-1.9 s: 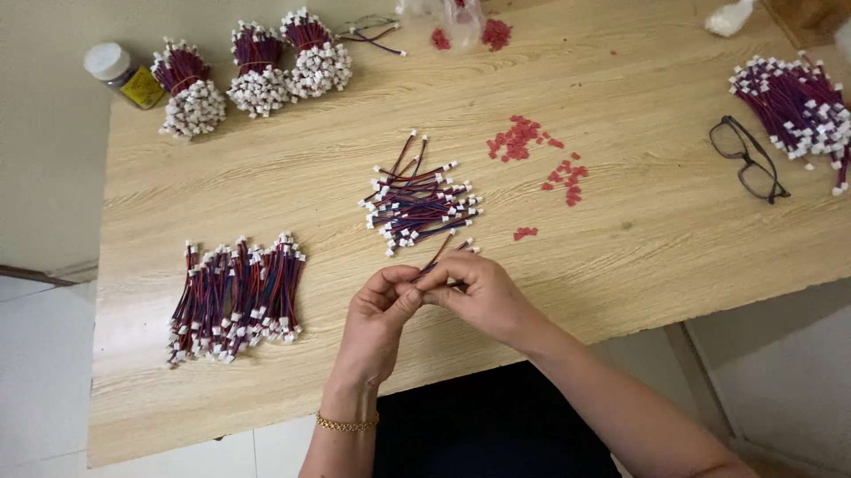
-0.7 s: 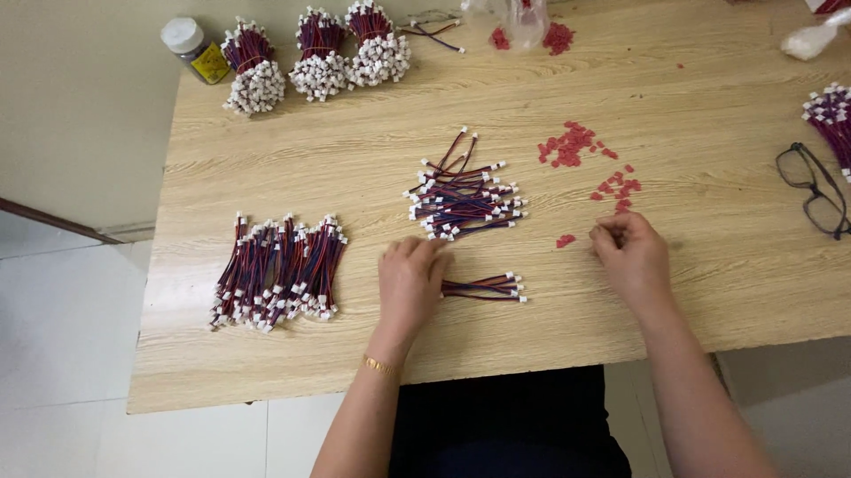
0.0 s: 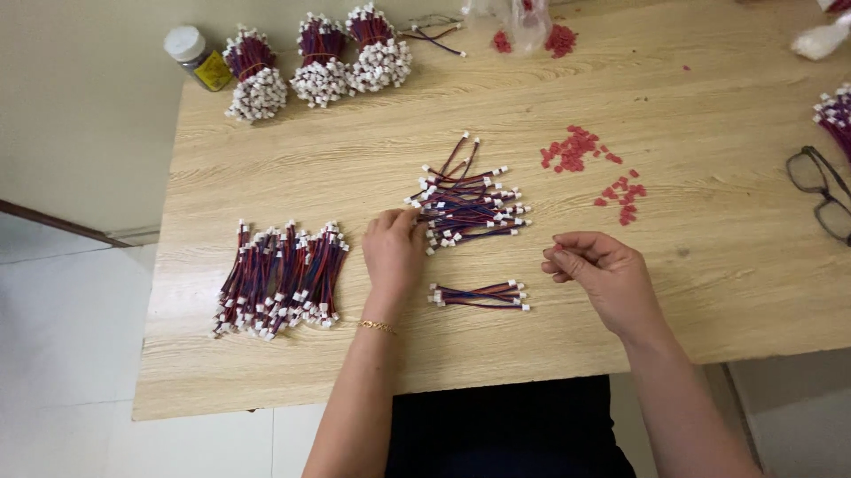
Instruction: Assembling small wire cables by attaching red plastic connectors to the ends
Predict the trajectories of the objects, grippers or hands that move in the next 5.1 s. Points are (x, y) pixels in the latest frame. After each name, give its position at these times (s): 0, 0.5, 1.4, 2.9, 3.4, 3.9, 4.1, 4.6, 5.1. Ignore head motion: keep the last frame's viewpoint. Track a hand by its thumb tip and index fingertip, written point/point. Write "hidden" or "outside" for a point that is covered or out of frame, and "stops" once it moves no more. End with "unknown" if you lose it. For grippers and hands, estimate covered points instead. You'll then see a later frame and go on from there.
red and blue cable with white plugs: hidden (450, 197) (482, 225) (487, 290) (497, 305) (506, 287) (499, 283) (489, 274) (489, 274)
small red plastic connector: (555, 246) (534, 246) (450, 245) (463, 272) hidden hidden hidden hidden hidden
left hand: (424, 228)/(418, 213) (424, 222)/(423, 214) (446, 248)/(433, 231) (458, 273)/(450, 250) (458, 303)/(451, 266) (471, 303)/(469, 279) (469, 296)/(466, 270) (422, 243)/(417, 230) (423, 233)/(419, 224)
right hand: (555, 254)/(556, 239) (534, 253)/(535, 238) (452, 254)/(455, 247) (468, 279)/(461, 271) (465, 307)/(460, 304) (462, 302)/(464, 297) (489, 279)/(484, 274) (571, 245)/(574, 239) (580, 232)/(584, 229)

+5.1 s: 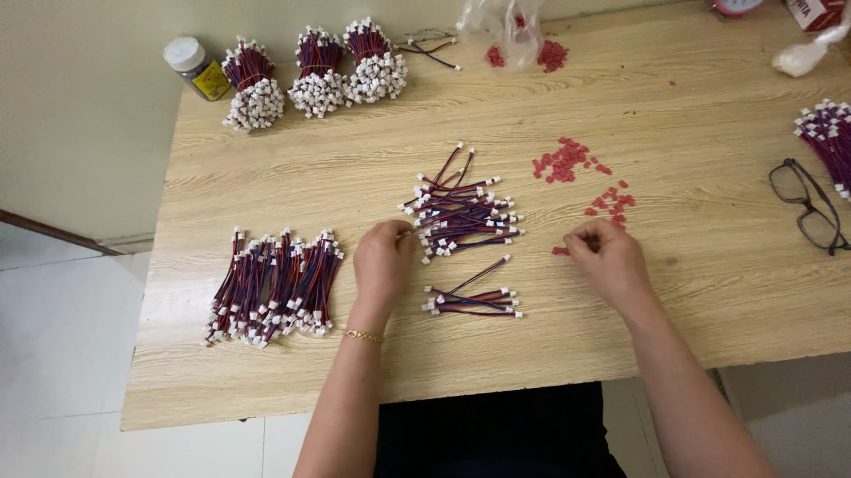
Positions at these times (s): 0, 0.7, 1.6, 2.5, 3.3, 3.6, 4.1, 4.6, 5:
red and blue cable with white plugs: (455, 226) (469, 231) (469, 245) (485, 269) (482, 289) (491, 302) (476, 292) stops
small red plastic connector: (566, 239) (520, 242) (477, 251) (463, 266) (462, 287) hidden hidden hidden hidden
left hand: (416, 241)/(413, 232) (429, 241)/(425, 236) (427, 254)/(427, 244) (456, 267)/(446, 248) (457, 288)/(449, 261) (468, 310)/(465, 281) (443, 295)/(442, 285) (416, 237)/(411, 229) (416, 242)/(406, 228)
right hand: (569, 241)/(573, 239) (525, 244)/(523, 239) (477, 264)/(479, 249) (471, 270)/(463, 257) (466, 290)/(457, 281) (463, 314)/(463, 305) (550, 257)/(546, 247) (567, 251)/(571, 248) (583, 242)/(582, 227)

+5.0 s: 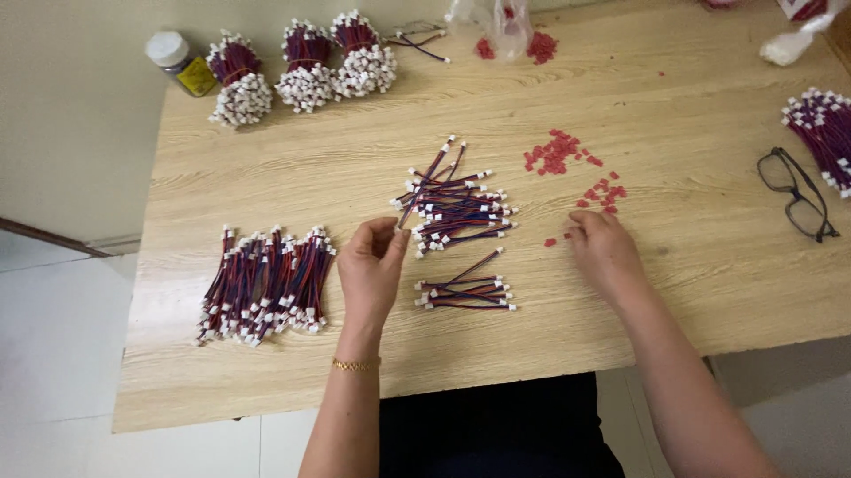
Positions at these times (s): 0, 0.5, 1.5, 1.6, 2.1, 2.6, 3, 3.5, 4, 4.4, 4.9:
red and blue cable with white plugs: (423, 185) (486, 227) (472, 271) (474, 272) (472, 272) (481, 278) (482, 277) hidden hidden hidden hidden
red and blue cable with white plugs: hidden hidden hidden hidden hidden hidden hidden hidden (440, 192) (448, 205) (469, 240)
small red plastic connector: hidden (470, 256) (451, 267) (453, 268) (450, 266) hidden hidden hidden hidden hidden hidden
left hand: (407, 234)/(396, 220) (437, 247)/(435, 237) (444, 268)/(437, 252) (447, 268)/(439, 251) (442, 267)/(437, 252) (450, 285)/(442, 257) (451, 290)/(450, 268) (420, 267)/(417, 256) (406, 207)/(402, 199) (413, 220)/(407, 206) (439, 258)/(428, 241)
right hand: (573, 232)/(573, 217) (475, 267)/(474, 255) (452, 269)/(444, 263) (456, 272)/(450, 262) (453, 266)/(448, 258) (458, 289)/(452, 280) (448, 292)/(449, 286) (569, 244)/(572, 228) (565, 230)/(571, 227) (572, 221)/(575, 219) (489, 265)/(482, 255)

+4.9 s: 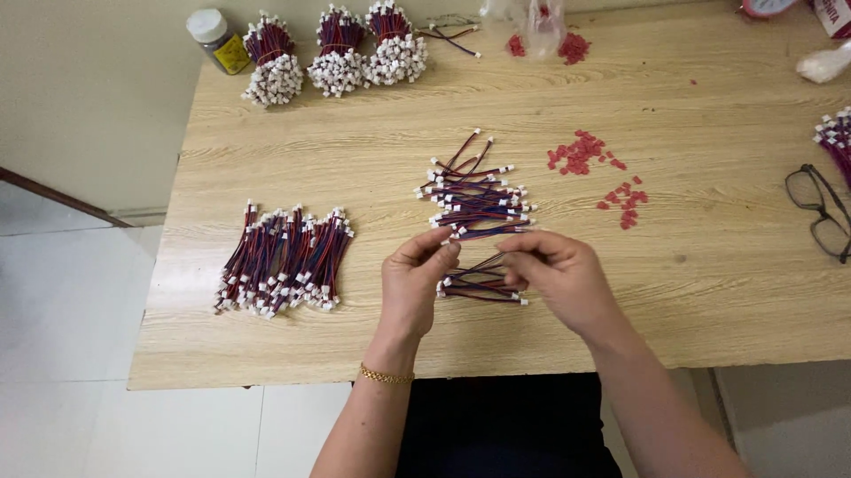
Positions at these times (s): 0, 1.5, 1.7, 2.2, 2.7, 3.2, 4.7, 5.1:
red and blue cable with white plugs: (489, 232) (495, 263) (495, 266) (497, 265) (497, 268) (501, 276) hidden hidden
small red plastic connector: (501, 250) (473, 263) (474, 263) (473, 261) (474, 264) hidden hidden hidden
left hand: (458, 248)/(448, 231) (462, 264)/(459, 244) (462, 264)/(459, 244) (464, 261)/(460, 240) (465, 265)/(460, 243) (471, 279)/(465, 250) (436, 226)/(435, 219) (425, 222)/(426, 213)
right hand: (509, 258)/(502, 247) (474, 269)/(475, 251) (472, 267)/(473, 255) (478, 266)/(477, 257) (477, 266)/(477, 259) (475, 285)/(472, 276) (579, 229)/(578, 225) (581, 234)/(582, 223)

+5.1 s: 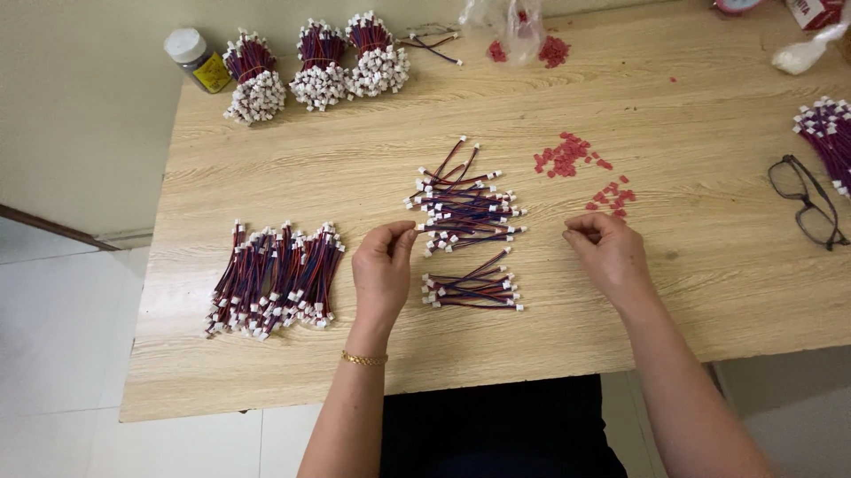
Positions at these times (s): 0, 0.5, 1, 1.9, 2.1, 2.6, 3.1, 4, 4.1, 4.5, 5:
red and blue cable with white plugs: (464, 228) (484, 236) (481, 266) (481, 276) (482, 275) (481, 279) (481, 277) (484, 281) (483, 281) (485, 298) (484, 275)
small red plastic connector: (565, 230) (535, 233) (458, 264) (457, 273) (459, 272) hidden hidden hidden hidden hidden hidden
left hand: (413, 232)/(413, 224) (442, 246)/(443, 238) (452, 264)/(443, 247) (452, 272)/(445, 251) (454, 272)/(445, 251) (449, 277)/(447, 256) (450, 276)/(445, 252) (457, 279)/(449, 255) (456, 280)/(449, 255) (454, 311)/(453, 278) (450, 283)/(453, 271)
right hand: (569, 235)/(569, 224) (534, 246)/(535, 227) (464, 269)/(457, 255) (461, 276)/(452, 267) (464, 276)/(458, 267) (459, 282)/(452, 274) (461, 278)/(455, 273) (463, 279)/(455, 275) (461, 281)/(454, 281) (458, 310)/(455, 306) (530, 254)/(533, 240)

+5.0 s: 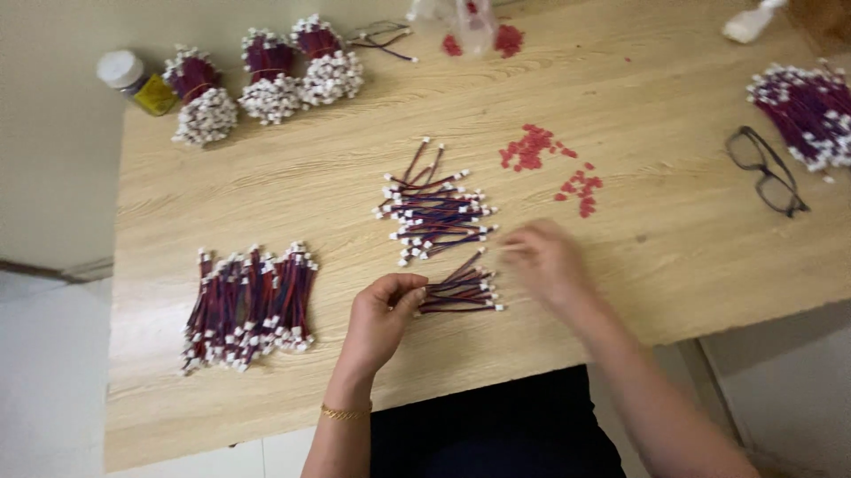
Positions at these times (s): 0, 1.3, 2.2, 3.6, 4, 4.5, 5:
red and blue cable with white plugs: hidden (405, 235) (436, 257) (458, 268) (450, 277) hidden hidden
small red plastic connector: hidden (461, 229) (412, 255) hidden hidden hidden hidden
left hand: (424, 296)/(426, 283) (359, 239)/(366, 232) (398, 248)/(386, 228) (431, 273)/(426, 251) (411, 279)/(412, 275) (387, 239)/(382, 228) (385, 187)/(385, 172)
right hand: (500, 256)/(502, 242) (465, 235)/(460, 231) (407, 260)/(409, 248) (434, 276)/(437, 273) (556, 207)/(559, 194) (553, 196)/(555, 191) (548, 196)/(542, 192)

